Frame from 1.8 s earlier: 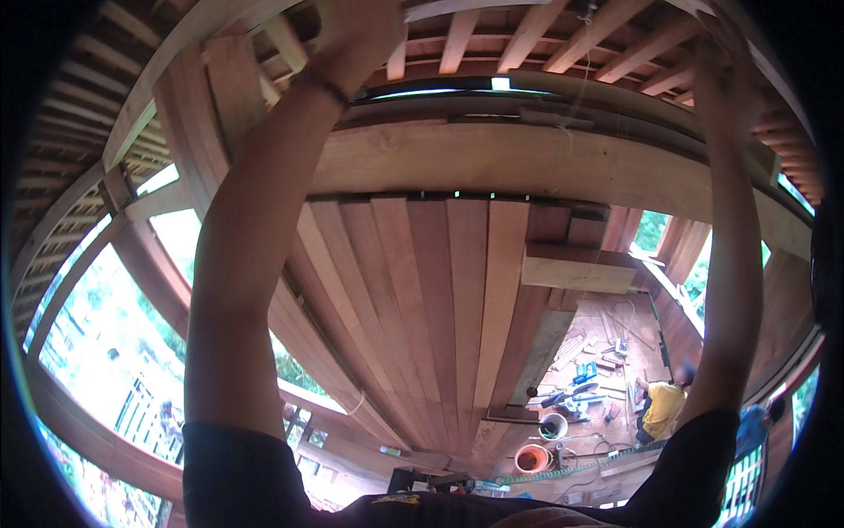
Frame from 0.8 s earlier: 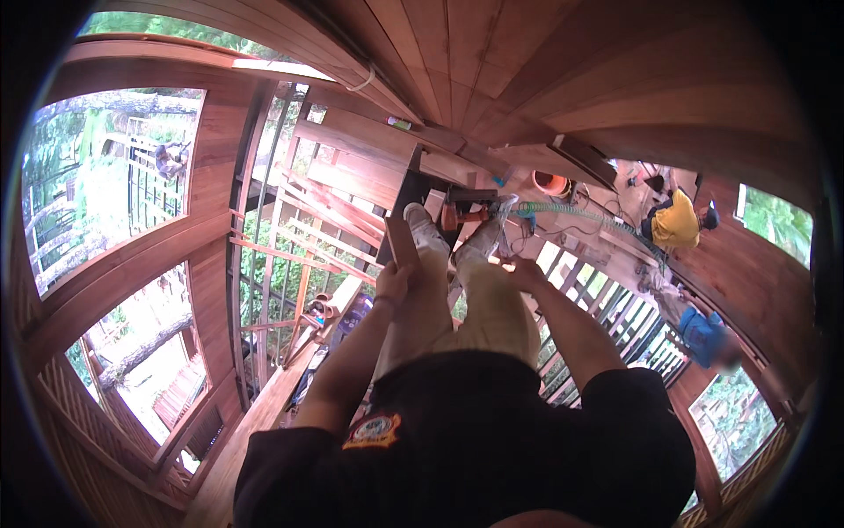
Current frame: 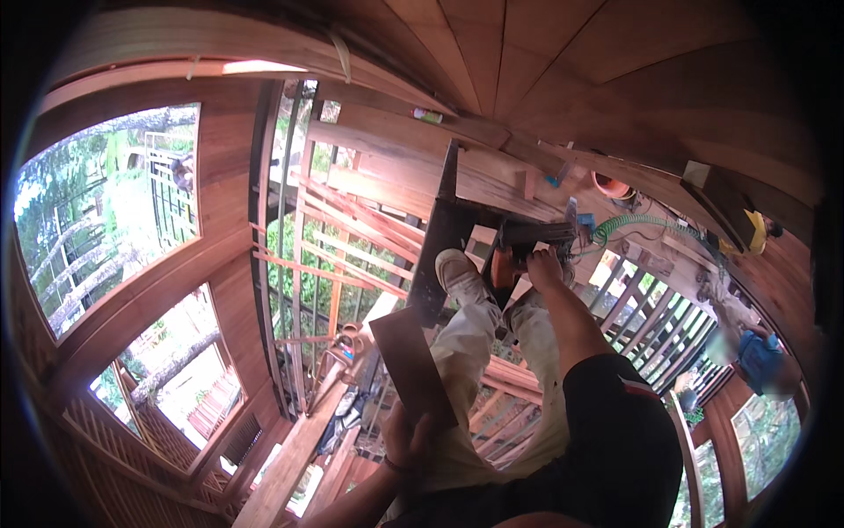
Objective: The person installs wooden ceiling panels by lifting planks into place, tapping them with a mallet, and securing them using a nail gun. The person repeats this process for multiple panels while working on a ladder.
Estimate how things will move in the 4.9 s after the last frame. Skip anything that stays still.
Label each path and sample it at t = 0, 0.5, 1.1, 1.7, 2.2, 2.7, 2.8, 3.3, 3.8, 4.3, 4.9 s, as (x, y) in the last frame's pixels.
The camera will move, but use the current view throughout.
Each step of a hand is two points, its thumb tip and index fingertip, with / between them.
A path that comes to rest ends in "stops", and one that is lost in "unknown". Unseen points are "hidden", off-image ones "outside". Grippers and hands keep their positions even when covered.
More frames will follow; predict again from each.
short reddish-brown wooden plank: (413, 370) (427, 329) hidden hidden hidden hidden hidden hidden hidden hidden hidden
orange pneumatic nail gun: (518, 255) (556, 312) hidden hidden hidden hidden hidden hidden hidden hidden hidden
left hand: (428, 414)/(418, 396) (435, 374)/(426, 364) unknown
right hand: (527, 267)/(532, 261) (567, 349)/(570, 326) unknown

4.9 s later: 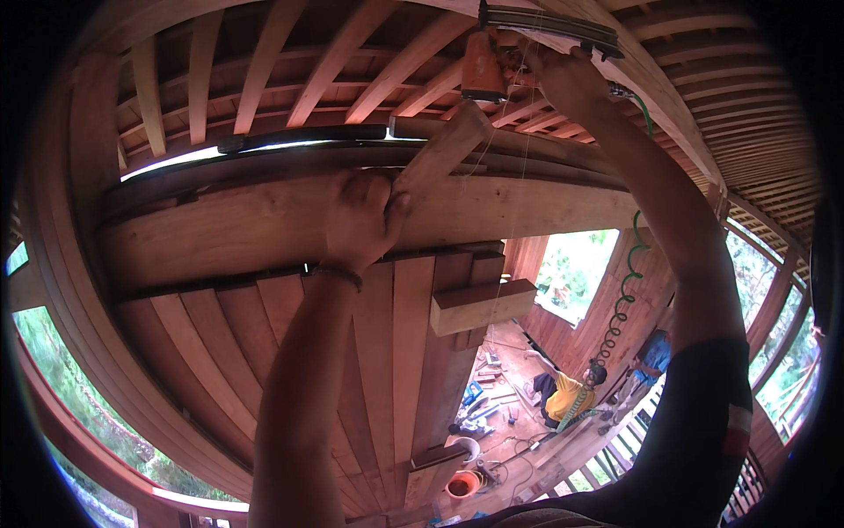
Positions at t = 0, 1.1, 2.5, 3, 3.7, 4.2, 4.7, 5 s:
short reddish-brown wooden plank: (435, 158) (383, 147) hidden hidden (441, 199) (450, 205) (370, 180) (387, 183)
orange pneumatic nail gun: (502, 59) (596, 265) (497, 514) (491, 515) outside outside outside outside
left hand: (403, 195)/(385, 195) (370, 175)/(347, 170) unknown
right hand: (549, 71)/(523, 37) (591, 311)/(603, 283) (513, 526)/(507, 513) outside/(507, 508) outside outside outside outside

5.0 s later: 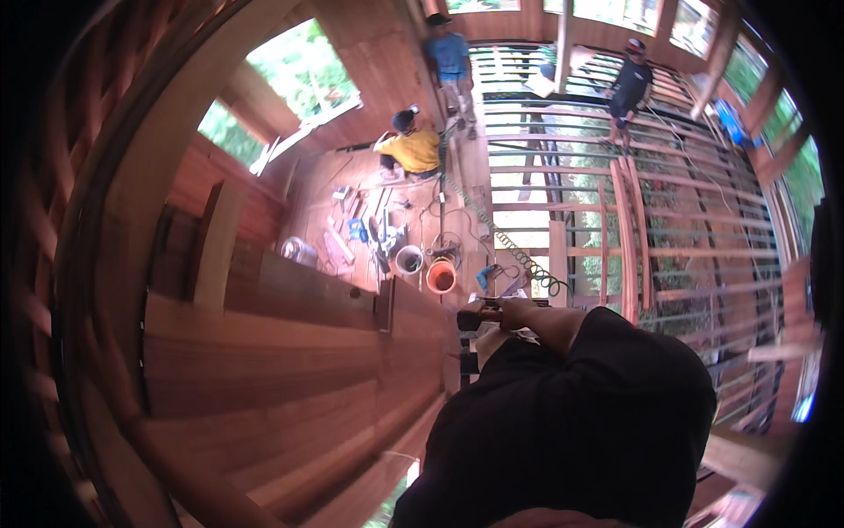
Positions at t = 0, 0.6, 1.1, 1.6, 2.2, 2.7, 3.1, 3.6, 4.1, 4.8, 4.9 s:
short reddish-brown wooden plank: (98, 290) (101, 265) (92, 318) (120, 398) hidden hidden hidden hidden hidden hidden hidden
left hand: (100, 318)/(87, 308) (100, 300)/(88, 297) (107, 366)/(103, 368) (143, 425)/(137, 408) unknown

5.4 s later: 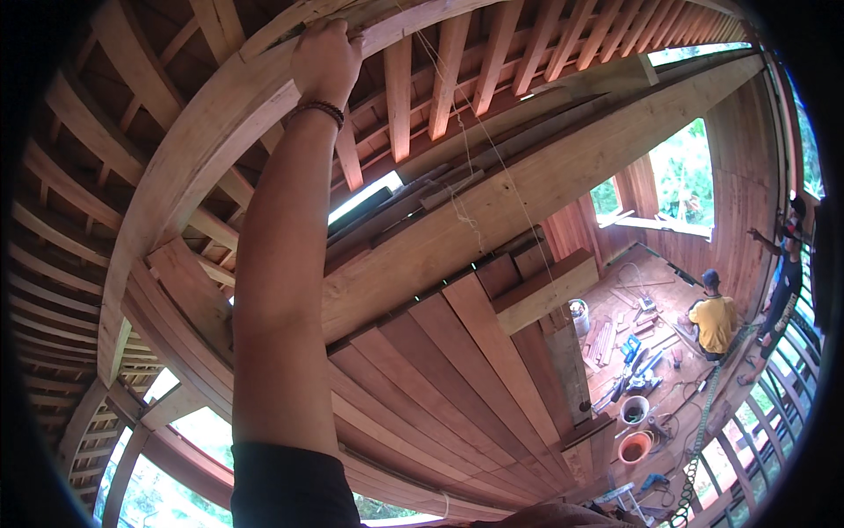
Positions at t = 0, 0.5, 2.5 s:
short reddish-brown wooden plank: (377, 18) (374, 20) (373, 40)

